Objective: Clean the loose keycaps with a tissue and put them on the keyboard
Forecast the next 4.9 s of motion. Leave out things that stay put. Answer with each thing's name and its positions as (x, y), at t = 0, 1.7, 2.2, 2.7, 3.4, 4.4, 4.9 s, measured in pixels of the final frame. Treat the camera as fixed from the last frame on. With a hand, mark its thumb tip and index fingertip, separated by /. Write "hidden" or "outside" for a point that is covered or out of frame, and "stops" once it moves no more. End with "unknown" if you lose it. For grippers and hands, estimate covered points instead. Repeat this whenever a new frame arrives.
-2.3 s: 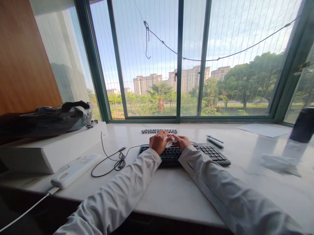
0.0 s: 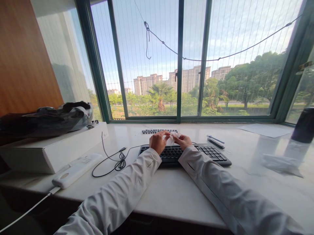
white tissue: (171, 138) (171, 141) (169, 145) (170, 145) (173, 145) (173, 143) hidden
right hand: (173, 135)/(171, 135) (171, 133)/(170, 138) (170, 135)/(170, 140) (172, 133)/(171, 140) (174, 134)/(174, 140) (176, 133)/(177, 141) unknown

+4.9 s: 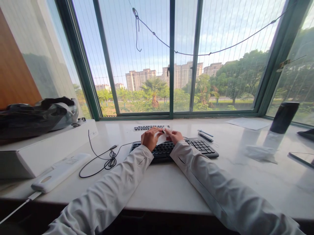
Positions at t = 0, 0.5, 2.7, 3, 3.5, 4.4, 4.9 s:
white tissue: hidden hidden (168, 142) (168, 146) (162, 143) stops
black keycap: (163, 132) hidden (165, 133) (157, 138) (156, 146) hidden hidden
left hand: (163, 133)/(164, 129) (164, 136)/(164, 129) (165, 134)/(165, 130) (160, 140)/(157, 137) (156, 148)/(156, 145) (156, 150)/(156, 147) (157, 152)/(152, 148)

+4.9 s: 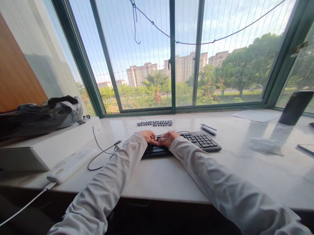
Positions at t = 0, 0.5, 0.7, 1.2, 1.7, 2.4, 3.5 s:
left hand: (159, 146)/(155, 142) (158, 147)/(155, 142) (159, 147)/(155, 142) (157, 146)/(156, 143) (157, 145)/(156, 142) (157, 138)/(154, 136) (155, 127)/(154, 126)

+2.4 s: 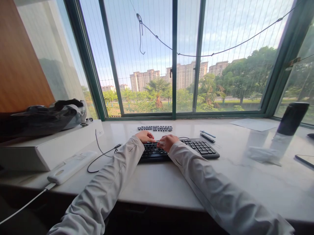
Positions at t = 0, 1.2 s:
left hand: (157, 143)/(154, 140) (155, 132)/(154, 131)
right hand: (157, 146)/(158, 145) (167, 143)/(166, 136)

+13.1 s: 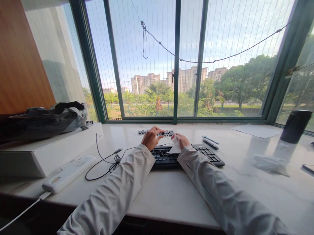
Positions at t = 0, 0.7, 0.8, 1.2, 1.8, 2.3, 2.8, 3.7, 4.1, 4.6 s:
white tissue: (175, 148) (172, 152) (172, 152) (172, 153) (173, 153) (173, 154) (172, 154) hidden hidden hidden
black keycap: (163, 134) (163, 139) (163, 140) (165, 139) (164, 143) (163, 145) (163, 150) (161, 155) hidden hidden
left hand: (164, 136)/(166, 132) (167, 143)/(164, 139) (168, 144)/(164, 139) (166, 141)/(168, 137) (163, 143)/(165, 140) (162, 148)/(165, 142) (162, 151)/(163, 149) (159, 156)/(161, 155) stops
right hand: (175, 136)/(171, 139) (165, 141)/(165, 140) (165, 141)/(165, 140) (165, 140)/(166, 141) (164, 143)/(165, 142) (164, 147)/(165, 145) (163, 150)/(164, 149) (164, 155)/(164, 154) stops

